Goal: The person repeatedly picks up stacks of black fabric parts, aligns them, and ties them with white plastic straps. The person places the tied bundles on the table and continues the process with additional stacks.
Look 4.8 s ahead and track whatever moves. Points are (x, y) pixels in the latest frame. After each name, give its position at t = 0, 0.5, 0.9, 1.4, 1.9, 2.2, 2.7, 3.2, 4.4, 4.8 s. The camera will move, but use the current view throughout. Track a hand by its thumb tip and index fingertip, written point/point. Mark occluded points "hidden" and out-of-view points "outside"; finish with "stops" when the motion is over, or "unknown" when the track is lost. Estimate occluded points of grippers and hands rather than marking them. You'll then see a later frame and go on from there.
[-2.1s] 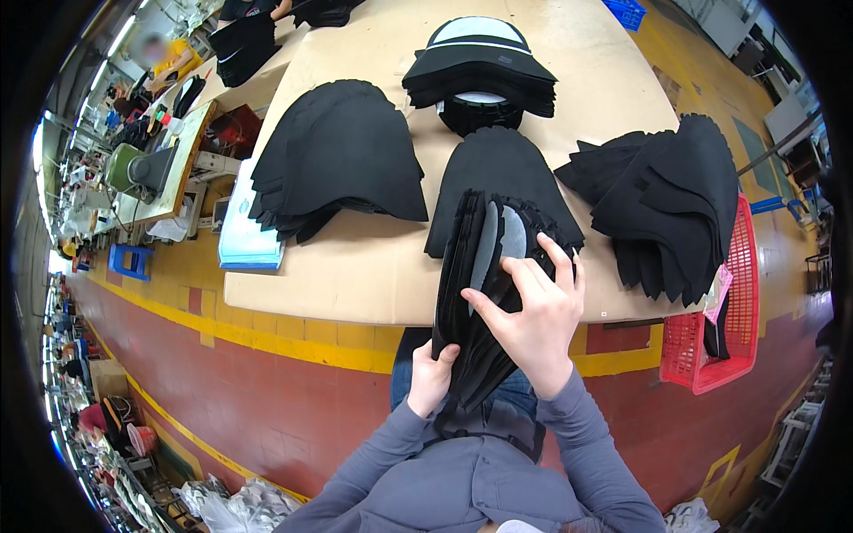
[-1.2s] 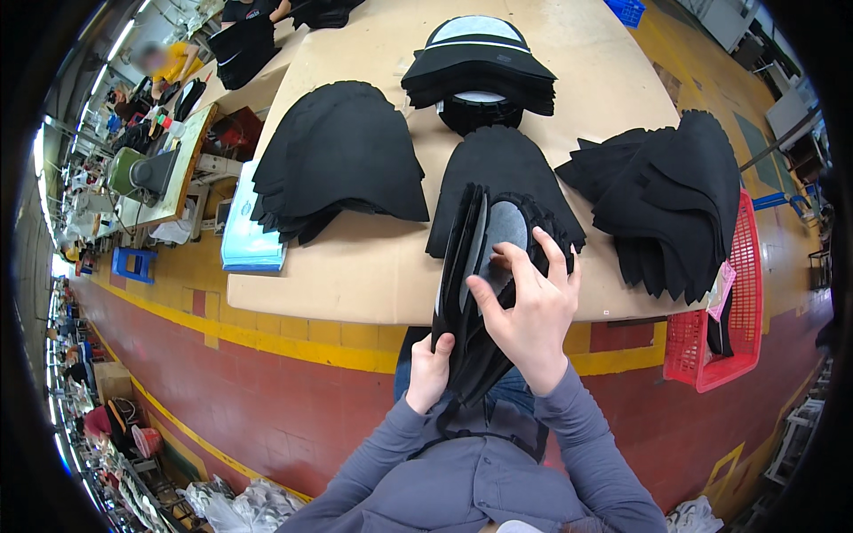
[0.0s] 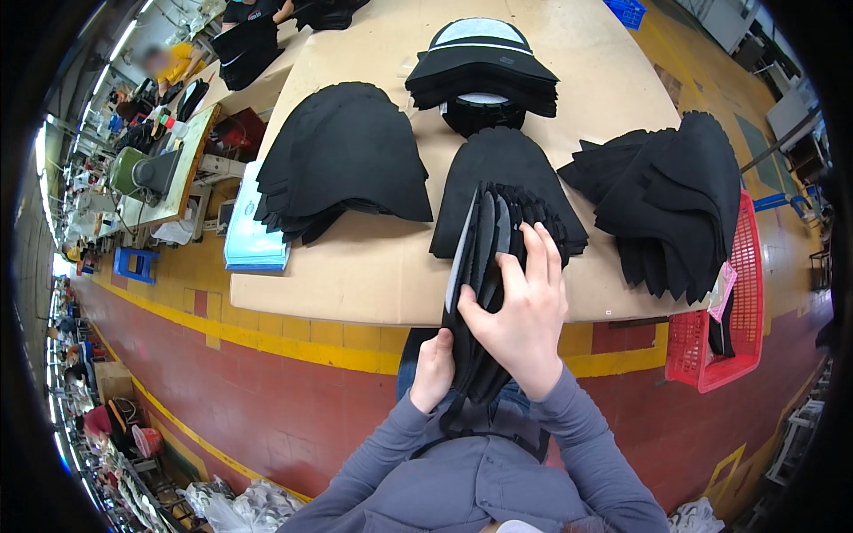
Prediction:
stack of black fabric parts with grey panels: (488, 277) (482, 279) (471, 270) (442, 270) (342, 310) (383, 293) (534, 288) (544, 267) (514, 252) (511, 332)
left hand: (440, 327)/(452, 357) (454, 329)/(425, 261) (476, 343)/(441, 267) (413, 296)/(389, 263) (279, 356)/(300, 318) (297, 317)/(308, 282) (519, 366)/(520, 326) (520, 302)/(498, 249) (476, 306)/(450, 264) (464, 318)/(453, 292)
right hand: (477, 288)/(499, 262) (490, 288)/(493, 261) (484, 284)/(494, 249) (509, 244)/(504, 242) (563, 230)/(572, 239) (655, 258)/(684, 219) (555, 324)/(573, 296) (561, 296)/(616, 228) (546, 300)/(575, 264) (554, 304)/(572, 286)

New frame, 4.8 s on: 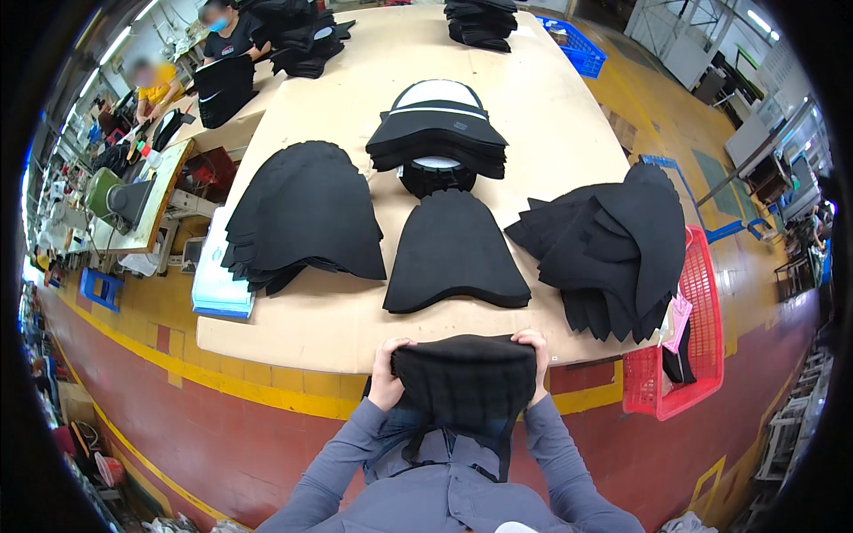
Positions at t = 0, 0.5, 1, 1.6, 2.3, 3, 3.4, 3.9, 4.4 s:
stack of black fabric parts with grey panels: (464, 380) (478, 360) (465, 244) (451, 278) (442, 344) (444, 341) (443, 332) stops
white plastic strap: hidden hidden hidden hidden hidden hidden hidden (646, 286) (423, 357)
left hand: (417, 368)/(406, 344) (433, 347)/(433, 326) (426, 288)/(403, 262) (415, 280)/(421, 288) (398, 338)/(399, 312) (351, 341)/(354, 337) (306, 318)/(306, 311) (529, 371)/(553, 341) (398, 365)/(399, 366)
right hand: (503, 352)/(519, 336) (523, 330)/(526, 323) (513, 264)/(527, 252) (504, 282)/(496, 290) (483, 346)/(496, 307) (682, 291)/(679, 289) (673, 274)/(668, 279) (595, 376)/(581, 372) (450, 394)/(424, 323)

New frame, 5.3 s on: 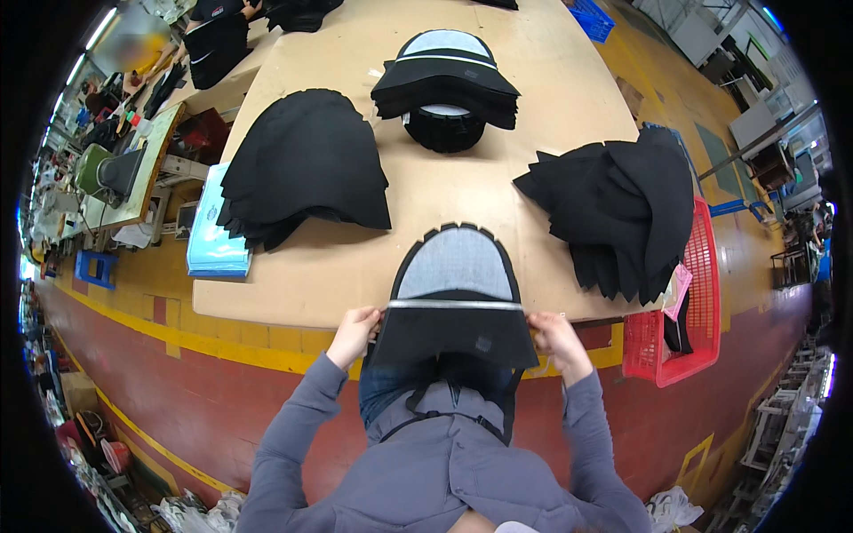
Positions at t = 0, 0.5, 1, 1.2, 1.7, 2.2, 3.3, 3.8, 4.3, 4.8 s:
stack of black fabric parts with grey panels: (456, 296) (443, 350) (447, 346) (462, 294) (463, 318) (463, 318) (445, 266) stops
white plastic strap: (454, 305) (443, 363) (447, 361) (448, 351) (448, 324) (448, 288) (411, 259) (468, 254) (417, 266) (391, 258)
left hand: (377, 313)/(389, 316) (383, 353)/(397, 352) (391, 346)/(402, 333) (376, 298)/(392, 286) (375, 306)/(390, 297) (460, 311)/(464, 296) (393, 259)/(401, 257) (391, 264)/(399, 261) (376, 258)/(385, 261) (382, 260)/(389, 256)
right hand: (529, 318)/(515, 316) (509, 359)/(494, 356) (504, 351)/(489, 346) (544, 306)/(521, 296) (544, 296)/(540, 292) (443, 298)/(456, 303) (400, 230)/(396, 235) (392, 283)/(392, 282) (431, 266)/(452, 285) (392, 254)/(386, 247)

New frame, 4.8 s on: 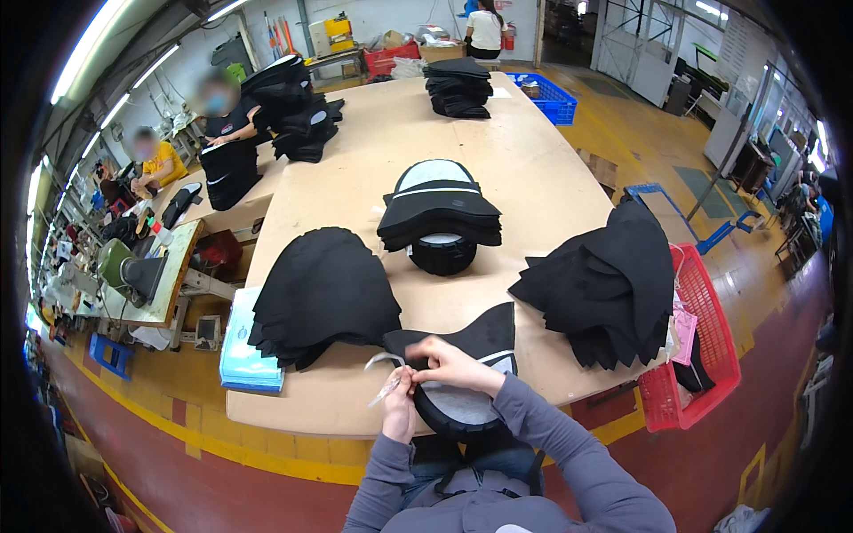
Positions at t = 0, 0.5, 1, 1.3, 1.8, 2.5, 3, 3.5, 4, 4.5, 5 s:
stack of black fabric parts with grey panels: (460, 370) (460, 370) (460, 370) (460, 370) (472, 339) (436, 183) stops
white plastic strap: (413, 370) (447, 363) (425, 381) (430, 378) (425, 340) (406, 163) stops
stack of black fabric parts: (329, 289) (329, 289) (329, 289) (329, 289) (329, 289) (329, 289) (332, 298) (418, 375) (429, 360) (453, 373) (448, 373)
left hand: (405, 373)/(411, 369) (418, 381)/(416, 378) (399, 369)/(408, 379) (392, 370)/(399, 374) (423, 350)/(393, 328) (406, 217)/(382, 203) (324, 312)/(297, 295) (393, 391)/(376, 366) (390, 381)/(374, 367) (351, 343)/(358, 306) (370, 343)/(381, 311)
right hand: (414, 367)/(407, 361) (425, 376)/(427, 374) (445, 395)/(451, 391) (469, 388)/(466, 381) (513, 344)/(519, 313) (480, 213)/(489, 198) (382, 311)/(393, 284) (452, 375)/(452, 350) (468, 370)/(478, 358) (495, 375)/(495, 374) (492, 382)/(496, 374)

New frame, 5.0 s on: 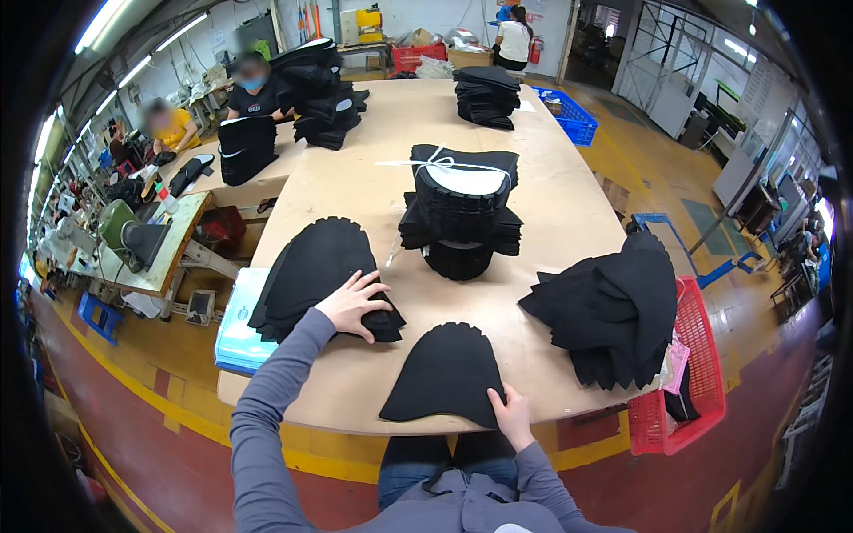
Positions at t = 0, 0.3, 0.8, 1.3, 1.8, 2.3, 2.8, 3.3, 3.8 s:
stack of black fabric parts: (446, 377) (447, 379) (444, 378) (458, 380) (454, 354) (474, 368) (457, 359) (463, 387) (467, 359)
left hand: (373, 339)/(387, 308) (366, 349)/(378, 324) (368, 287)/(364, 289) (431, 372)/(408, 345) (413, 383)/(392, 339) (450, 396)/(424, 358) (425, 399)/(413, 370) (426, 407)/(418, 383) (430, 461)/(455, 421)
right hand: (490, 390)/(495, 382) (490, 391)/(495, 384) (503, 372)/(492, 378) (487, 387)/(488, 382) (488, 403)/(501, 362) (494, 396)/(519, 362) (496, 391)/(508, 365) (502, 387)/(503, 369) (496, 372)/(497, 347)

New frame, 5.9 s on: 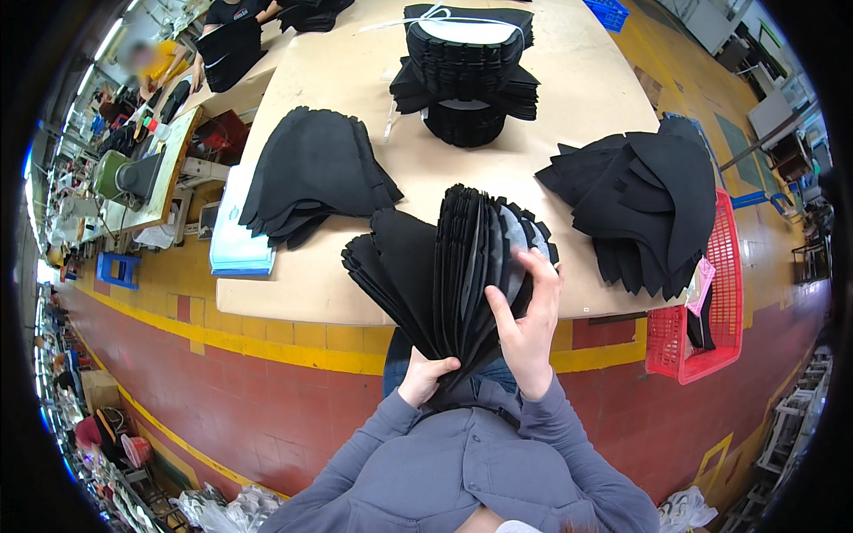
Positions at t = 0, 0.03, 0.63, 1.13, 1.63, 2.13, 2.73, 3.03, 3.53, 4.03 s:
stack of black fabric parts: (453, 286) (453, 287) (454, 283) (455, 282) (455, 281) (455, 281) (451, 281) (451, 280) (440, 274) (433, 271)
right hand: (495, 286)/(517, 259) (498, 285)/(518, 260) (501, 278)/(509, 253) (500, 278)/(504, 257) (496, 280)/(502, 256) (491, 279)/(500, 258) (480, 286)/(499, 259) (474, 285)/(495, 263) (460, 285)/(473, 288) (450, 285)/(458, 276)

